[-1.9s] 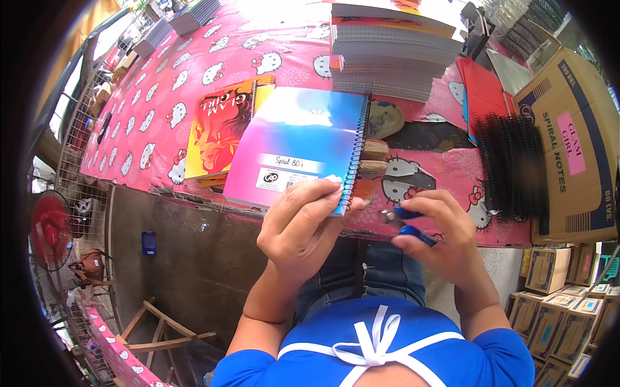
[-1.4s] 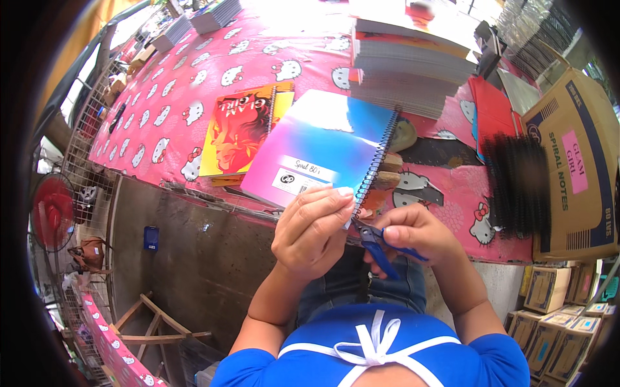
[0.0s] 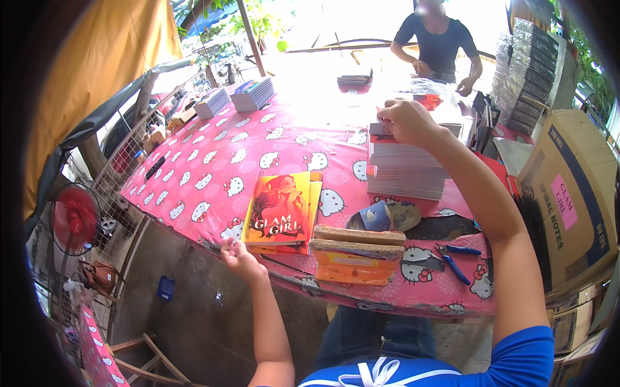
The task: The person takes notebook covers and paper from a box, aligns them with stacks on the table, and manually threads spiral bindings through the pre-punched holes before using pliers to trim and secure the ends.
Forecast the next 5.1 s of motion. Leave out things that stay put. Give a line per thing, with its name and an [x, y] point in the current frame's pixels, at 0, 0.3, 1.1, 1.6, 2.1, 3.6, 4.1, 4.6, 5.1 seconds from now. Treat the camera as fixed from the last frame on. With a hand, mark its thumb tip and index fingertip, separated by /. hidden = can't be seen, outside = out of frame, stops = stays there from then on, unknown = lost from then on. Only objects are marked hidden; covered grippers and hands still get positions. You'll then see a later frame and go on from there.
Glam Girl notebook: [412, 124] [412, 120] [404, 127] [400, 264] [385, 264] [373, 238] [369, 243] stops
black spiral coil: hidden hidden hidden hidden hidden [484, 222] [453, 247] [446, 246] [433, 254]
left hand: [237, 241]/[229, 237] [268, 214]/[263, 205] [315, 177]/[347, 174] [359, 285]/[352, 262] [348, 254]/[325, 239] [409, 243]/[409, 232] [410, 253]/[405, 241] [408, 247]/[401, 234] [415, 256]/[404, 241]
right hand: [388, 128]/[381, 116] [391, 123]/[385, 115] [382, 156]/[372, 140] [439, 277]/[450, 261] [424, 255]/[436, 243] [479, 217]/[483, 211] [444, 249]/[444, 237] [429, 247]/[434, 234] [411, 226]/[409, 210]

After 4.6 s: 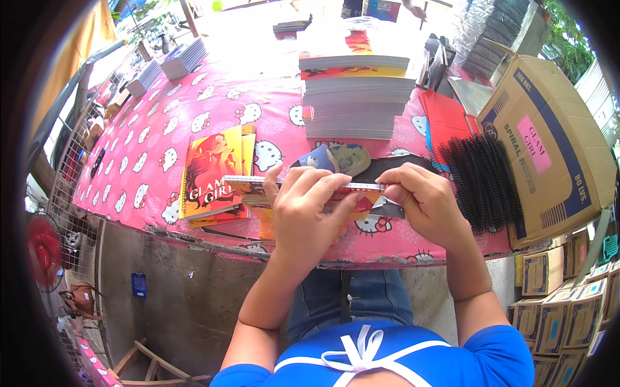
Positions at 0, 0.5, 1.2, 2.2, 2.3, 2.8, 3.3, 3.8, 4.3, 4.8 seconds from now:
Glam Girl notebook: [305, 191] [308, 195] [316, 197] [301, 192] [299, 192] [237, 192] [289, 188] [196, 166] [206, 172] [203, 180]
blue-handled pliers: [411, 201] [411, 201] [411, 201] [411, 201] [411, 201] [413, 210] [363, 256] [404, 208] [411, 214] [411, 214]
blue slide sandal: [332, 161] [330, 155] [413, 133] [293, 142] [308, 137] [318, 158] stops
black spiral coil: [402, 192] [390, 201] [365, 184] [308, 178] [310, 175] [260, 170] [339, 192] [183, 133] [233, 172] [231, 177]
left hand: [355, 196]/[344, 181] [365, 206]/[348, 189] [316, 187]/[287, 168] [248, 181]/[245, 166] [245, 178]/[244, 165] [174, 281]/[143, 275] [321, 244]/[321, 237] [124, 189]/[119, 186] [233, 140]/[218, 121] [238, 161]/[225, 140]
right hand: [381, 194]/[385, 178] [359, 170]/[355, 152] [372, 161]/[365, 142] [314, 154]/[300, 132] [333, 148]/[322, 127] [411, 218]/[417, 191] [361, 268]/[358, 236] [398, 225]/[406, 200] [342, 68]/[327, 53] [313, 59]/[304, 56]

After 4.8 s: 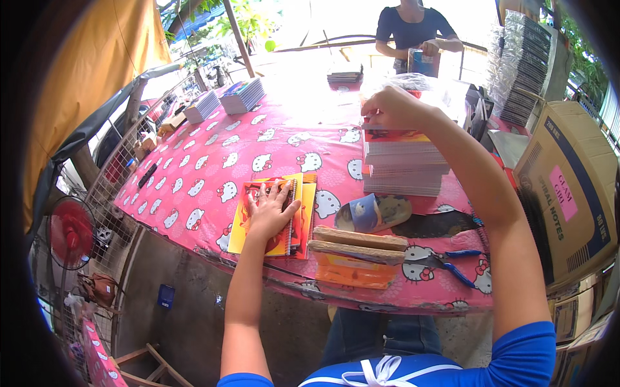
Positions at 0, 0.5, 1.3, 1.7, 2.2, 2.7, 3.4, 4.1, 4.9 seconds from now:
Glam Girl notebook: [402, 124] [413, 115] [370, 237] [366, 242] [366, 239] [365, 242] [367, 242] [373, 241] [387, 237]
blue slide sandal: [374, 213] [374, 213] [374, 213] [374, 213] [374, 213] [374, 213] [374, 213] [461, 213] [387, 190]
black spiral coil: hidden hidden hidden hidden [463, 226] [449, 248] [438, 249] [432, 249] [404, 231]
left hand: [300, 204]/[287, 183] [264, 161]/[284, 161] [334, 236]/[307, 191] [337, 244]/[285, 204] [418, 250]/[416, 227] [417, 252]/[414, 241] [419, 255]/[409, 241] [412, 250]/[400, 218] [361, 233]/[332, 213]
right hand: [375, 119]/[367, 115] [368, 118]/[358, 109] [414, 262]/[417, 241] [445, 248]/[452, 226] [463, 237]/[461, 222] [439, 257]/[439, 241] [402, 214]/[396, 197] [438, 224]/[436, 207] [397, 213]/[389, 195]

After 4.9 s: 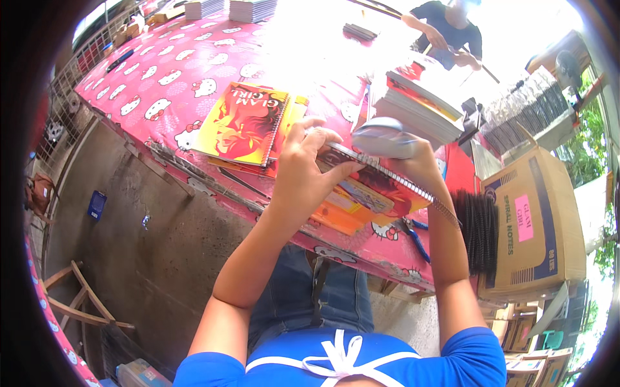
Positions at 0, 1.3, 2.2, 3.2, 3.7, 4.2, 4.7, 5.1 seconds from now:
Glam Girl notebook: [373, 184] [369, 185] [355, 179] [377, 184] [347, 174] [351, 171] [238, 109] [251, 114]
blue-handled pliers: [415, 233] [415, 233] [415, 233] [415, 233] [419, 231] [398, 253] [426, 224] [441, 224]
blue slide sandal: [385, 140] [363, 165] stops
black spiral coil: [402, 181] [388, 175] [354, 164] [389, 171] [396, 192] [399, 192] [199, 94] [218, 110]
left hand: [356, 168]/[332, 137] [351, 171]/[322, 144] [328, 164]/[318, 143] [336, 157]/[332, 136] [368, 231]/[381, 219] [362, 227]/[381, 216] [183, 128]/[176, 138] [201, 125]/[188, 121]
right hand: [388, 165]/[384, 145] [397, 230]/[420, 167] [348, 205]/[361, 169] [433, 229]/[450, 210] [408, 248]/[419, 224] [388, 265]/[380, 251] [407, 225]/[420, 211] [411, 79]/[413, 69]

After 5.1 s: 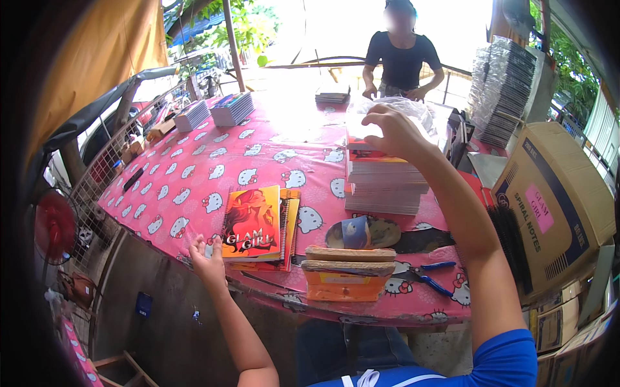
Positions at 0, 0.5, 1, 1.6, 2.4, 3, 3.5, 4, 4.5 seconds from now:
Glam Girl notebook: [387, 143] [361, 162] [387, 228] [352, 259] [349, 257] [351, 257] [349, 257] [354, 259] [354, 260]
blue slide sandal: [362, 233] [362, 233] [362, 233] [362, 233] [362, 233] [362, 233] [362, 233] [362, 233] [424, 242]
black spiral coil: hidden hidden hidden hidden [438, 243] [425, 252] [417, 258] [427, 259] [418, 267]
left hand: [215, 240]/[205, 238] [306, 203]/[310, 198] [344, 234]/[333, 211] [308, 251]/[268, 226] [403, 261]/[400, 242] [403, 260]/[401, 245] [398, 266]/[395, 257] [404, 270]/[393, 248] [405, 271]/[388, 259]
right hand: [369, 140]/[368, 128] [362, 204]/[354, 194] [407, 254]/[410, 243] [385, 297]/[401, 253] [448, 242]/[445, 231] [423, 256]/[419, 248] [414, 263]/[417, 251] [392, 237]/[388, 222] [433, 239]/[422, 230]

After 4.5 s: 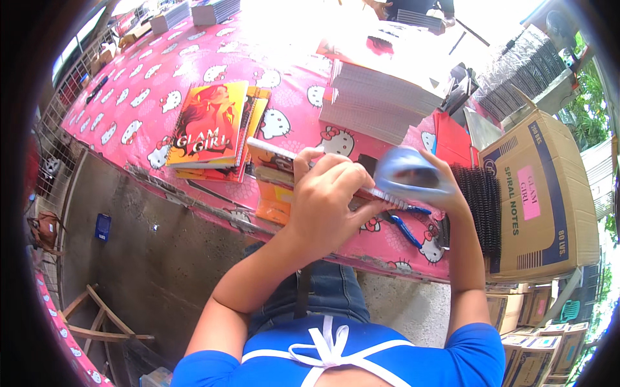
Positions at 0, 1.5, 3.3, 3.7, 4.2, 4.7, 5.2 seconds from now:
Glam Girl notebook: [325, 176] [317, 178] [161, 111] [221, 125] [210, 125] [213, 123] [204, 120]
blue-handled pliers: [402, 222] [402, 222] [404, 206] [411, 214] stops
blue slide sandal: [412, 176] [337, 111] [335, 146] stops
black spiral coil: [402, 204] [334, 163] [168, 111] [255, 117] [246, 122] [249, 120] [250, 111]
loose Glam Girl cover sheet: [358, 50] [358, 50] [358, 50] [358, 59] [378, 44] hidden hidden
left hand: [385, 204]/[368, 183] [254, 146]/[257, 132] [69, 115]/[67, 109] [236, 100]/[228, 76] [227, 119]/[221, 98] [229, 119]/[223, 101] [232, 79]/[251, 68]
right hand: [423, 176]/[411, 161] [343, 140]/[334, 112] [402, 212]/[415, 191] [367, 75]/[368, 59] [392, 64]/[388, 52] [357, 50]/[346, 43] [373, 42]/[365, 35]

